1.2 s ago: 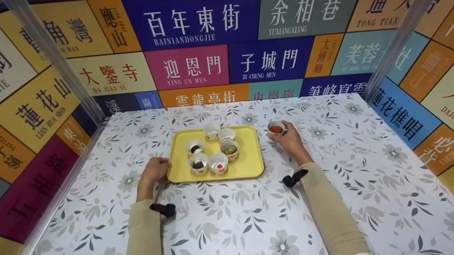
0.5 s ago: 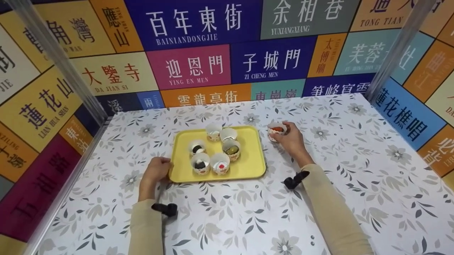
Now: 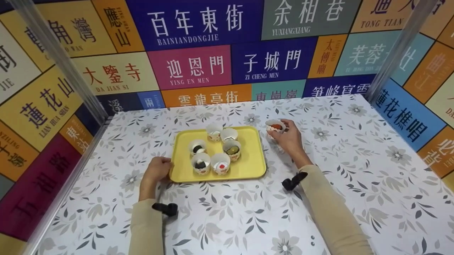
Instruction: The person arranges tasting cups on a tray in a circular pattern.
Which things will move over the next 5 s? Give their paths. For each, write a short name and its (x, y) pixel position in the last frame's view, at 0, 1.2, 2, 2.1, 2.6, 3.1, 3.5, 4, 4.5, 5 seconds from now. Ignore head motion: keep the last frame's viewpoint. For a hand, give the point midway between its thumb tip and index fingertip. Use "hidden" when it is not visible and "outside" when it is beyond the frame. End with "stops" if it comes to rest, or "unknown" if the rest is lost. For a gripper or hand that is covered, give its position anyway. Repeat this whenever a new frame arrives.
white paper cup with red-orange contents: (275, 130) (244, 132) (218, 134) (215, 133) (206, 128) (200, 128) (198, 128) stops
right hand: (279, 122) (248, 125) (220, 125) (216, 125) (208, 123) (203, 126) (202, 125) (203, 123) (201, 125) (202, 127)

